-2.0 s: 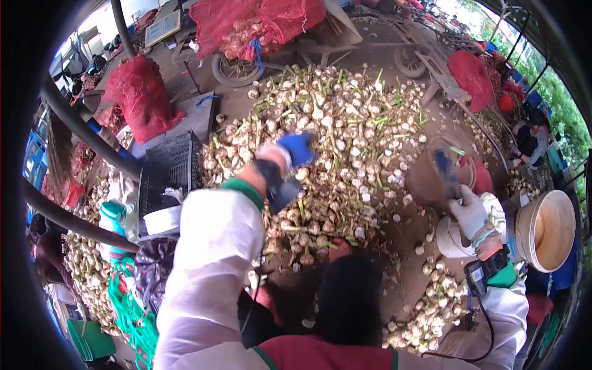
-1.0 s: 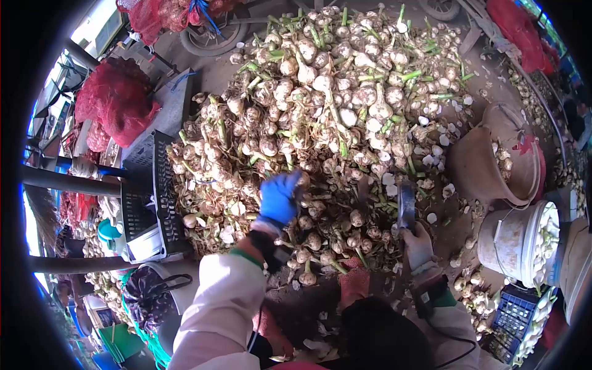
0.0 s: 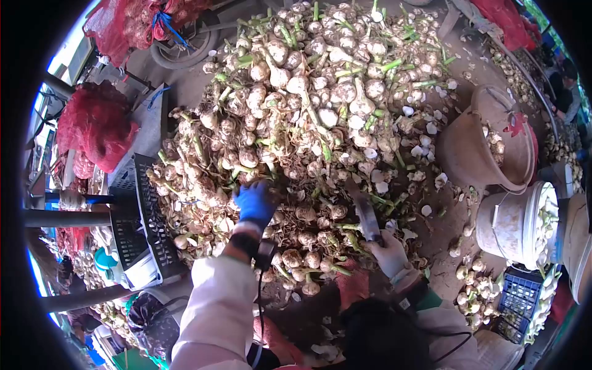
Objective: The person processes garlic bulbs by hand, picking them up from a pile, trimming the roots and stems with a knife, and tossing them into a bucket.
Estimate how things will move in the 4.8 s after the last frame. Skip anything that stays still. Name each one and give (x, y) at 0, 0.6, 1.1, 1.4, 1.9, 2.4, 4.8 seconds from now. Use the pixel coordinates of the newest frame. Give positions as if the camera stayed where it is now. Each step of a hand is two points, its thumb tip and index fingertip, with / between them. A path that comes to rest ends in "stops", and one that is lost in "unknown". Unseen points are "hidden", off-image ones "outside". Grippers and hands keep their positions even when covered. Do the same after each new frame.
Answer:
broad-bladed knife: (367, 218) (416, 212) (365, 201) (294, 254) (354, 205) (423, 188) (421, 194)
garlic bulb: hidden hidden (343, 219) (319, 217) (332, 226) (402, 278) hidden
left hand: (276, 197)/(267, 185) (416, 183)/(408, 150) (362, 231)/(349, 209) (326, 224)/(333, 220) (345, 233)/(329, 207) (380, 274)/(381, 257) (335, 240)/(330, 209)
right hand: (370, 243)/(371, 239) (409, 238)/(408, 233) (376, 216)/(378, 204) (339, 248)/(336, 239) (355, 222)/(348, 222) (412, 215)/(410, 212) (418, 220)/(415, 217)

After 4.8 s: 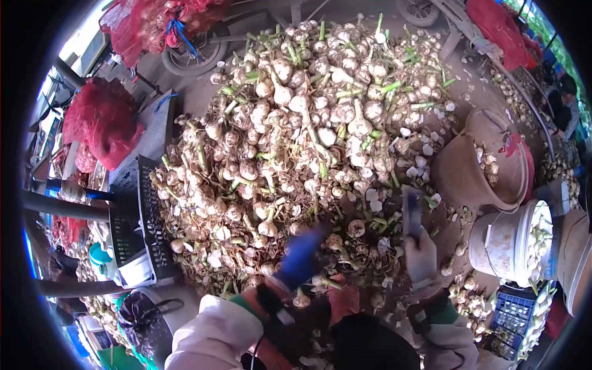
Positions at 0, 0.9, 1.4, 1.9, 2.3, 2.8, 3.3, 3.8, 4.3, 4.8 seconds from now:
broad-bladed knife: (412, 213) (344, 202) (281, 258) (363, 204) (319, 219) (331, 208) (283, 267) (385, 203) (304, 232) (303, 224)
garlic bulb: (334, 241) (344, 237) (306, 233) hidden hidden hidden hidden hidden hidden hidden
garlic bulb: hidden hidden hidden hidden (315, 249) (327, 246) (309, 239) hidden hidden hidden
garlic bulb: hidden hidden hidden hidden hidden hidden hidden hidden (300, 246) (312, 248)
left hand: (327, 254)/(324, 224) (336, 256)/(334, 239) (316, 239)/(319, 235) (328, 252)/(322, 228) (321, 248)/(314, 230) (328, 262)/(324, 245) (319, 248)/(320, 242) (280, 223)/(267, 212) (308, 248)/(303, 235) (325, 256)/(321, 239)
right hand: (408, 237)/(406, 235) (349, 225)/(339, 226) (322, 257)/(323, 247) (370, 225)/(371, 221) (334, 232)/(339, 228) (336, 233)/(331, 234) (326, 261)/(326, 253) (384, 225)/(387, 226) (326, 240)/(335, 237) (324, 236)/(332, 236)

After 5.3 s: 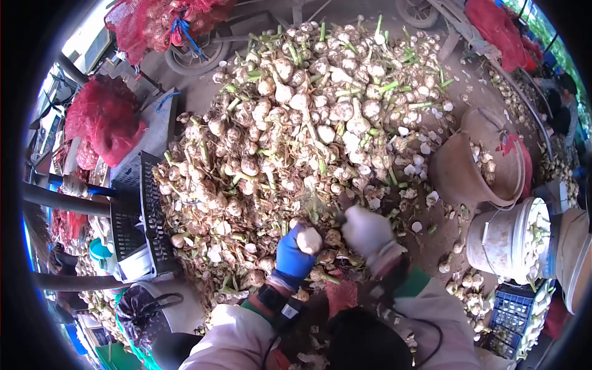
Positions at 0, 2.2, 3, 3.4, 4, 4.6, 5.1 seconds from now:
broad-bladed knife: (340, 216) (379, 216) (334, 194) (281, 238) (284, 241) (350, 227) (358, 233)
garlic bulb: hidden hidden (320, 223) (304, 220) (305, 227) (314, 263) hidden
left hand: (315, 246)/(311, 233) (360, 277)/(361, 248) (329, 248)/(324, 218) (314, 232)/(314, 224) (317, 239)/(314, 234) (324, 280)/(317, 248) (318, 252)/(318, 242)
right hand: (347, 231)/(349, 224) (377, 237)/(378, 235) (332, 226)/(333, 223) (322, 241)/(324, 229) (320, 246)/(322, 235) (343, 251)/(338, 247) (367, 243)/(369, 238)

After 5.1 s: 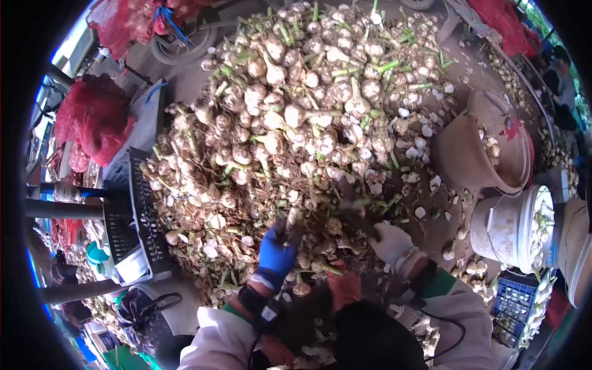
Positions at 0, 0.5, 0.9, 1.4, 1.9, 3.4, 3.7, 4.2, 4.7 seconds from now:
broad-bladed knife: (361, 222) (364, 203) (344, 201) (366, 184) (334, 208) (333, 211) (290, 263) (350, 199) (333, 228)
garlic bulb: (293, 225) (317, 223) (307, 226) (304, 229) hidden hidden hidden hidden hidden
garlic bulb: hidden hidden hidden hidden hidden hidden hidden (348, 240) (305, 238)
left hand: (319, 245)/(318, 233) (308, 235)/(307, 228) (325, 238)/(317, 221) (324, 236)/(321, 223) (311, 235)/(294, 211) (317, 235)/(315, 226) (313, 241)/(316, 239) (345, 261)/(343, 236) (309, 235)/(301, 233)
right hand: (371, 233)/(372, 227) (363, 225)/(365, 221) (354, 213)/(360, 211) (361, 208)/(363, 202) (352, 229)/(354, 224) (346, 225)/(351, 219) (330, 243)/(331, 238) (348, 221)/(341, 222) (348, 237)/(350, 233)

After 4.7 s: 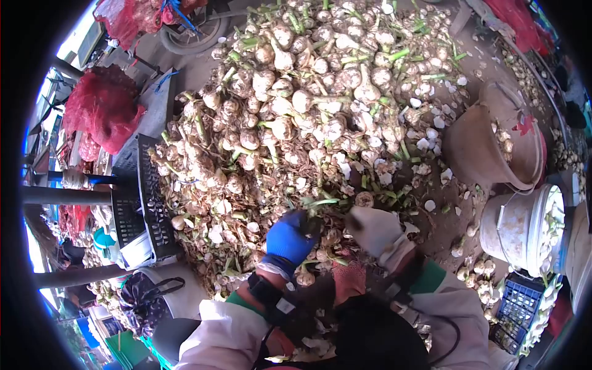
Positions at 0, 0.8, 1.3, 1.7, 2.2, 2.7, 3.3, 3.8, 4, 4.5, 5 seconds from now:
broad-bladed knife: (339, 216) (308, 165) (334, 176) (343, 197) (294, 175) (253, 233) (323, 157) (399, 161) (348, 187) (327, 194) (343, 168)
garlic bulb: (310, 225) (300, 203) (287, 212) hidden hidden hidden hidden hidden hidden hidden hidden
garlic bulb: hidden hidden hidden hidden hidden hidden hidden hidden hidden (286, 220) (300, 208)
left hand: (314, 222)/(306, 220) (312, 218)/(287, 187) (296, 232)/(278, 205) (188, 211)/(163, 192) (292, 230)/(280, 203) (287, 211)/(292, 200) (295, 224)/(280, 207) (270, 187)/(250, 169) (239, 186)/(227, 175) (287, 223)/(281, 206) (321, 214)/(310, 202)
right hand: (353, 226)/(356, 221) (313, 190)/(306, 191) (343, 200)/(349, 199) (351, 219)/(351, 219) (306, 201)/(305, 201) (296, 229)/(290, 217) (321, 195)/(316, 189) (392, 191)/(390, 186) (357, 206)/(356, 203) (336, 213)/(339, 216) (348, 183)/(353, 179)

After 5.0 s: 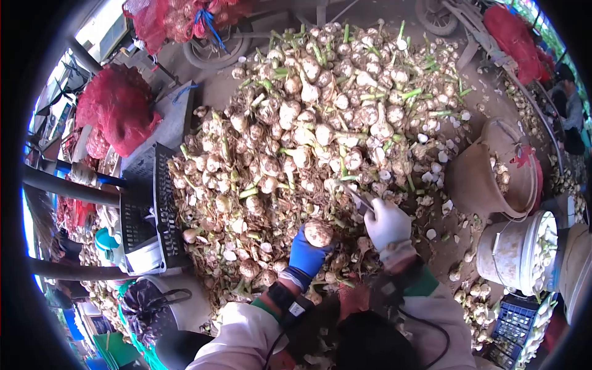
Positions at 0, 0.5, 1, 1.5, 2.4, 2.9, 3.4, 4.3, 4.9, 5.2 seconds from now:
broad-bladed knife: (360, 199) (404, 186) (393, 215) (315, 262) (389, 231) (360, 226) (242, 281) (217, 263) (152, 348) outside
garlic bulb: hidden hidden (367, 242) (334, 241) hidden hidden hidden hidden hidden hidden
garlic bulb: hidden hidden hidden hidden (347, 246) (353, 256) (280, 237) (189, 317) hidden hidden
left hand: (337, 239)/(327, 228) (339, 252)/(333, 242) (373, 256)/(366, 234) (340, 249)/(340, 239) (359, 264)/(357, 249) (346, 266)/(346, 256) (296, 251)/(296, 245) (220, 337)/(200, 307) outside outside
right hand: (364, 213)/(368, 209) (396, 209)/(400, 208) (389, 238)/(393, 237) (349, 261)/(352, 253) (393, 252)/(394, 248) (364, 244)/(362, 242) (297, 272)/(295, 263) (236, 281)/(245, 268) outside/(186, 361) outside

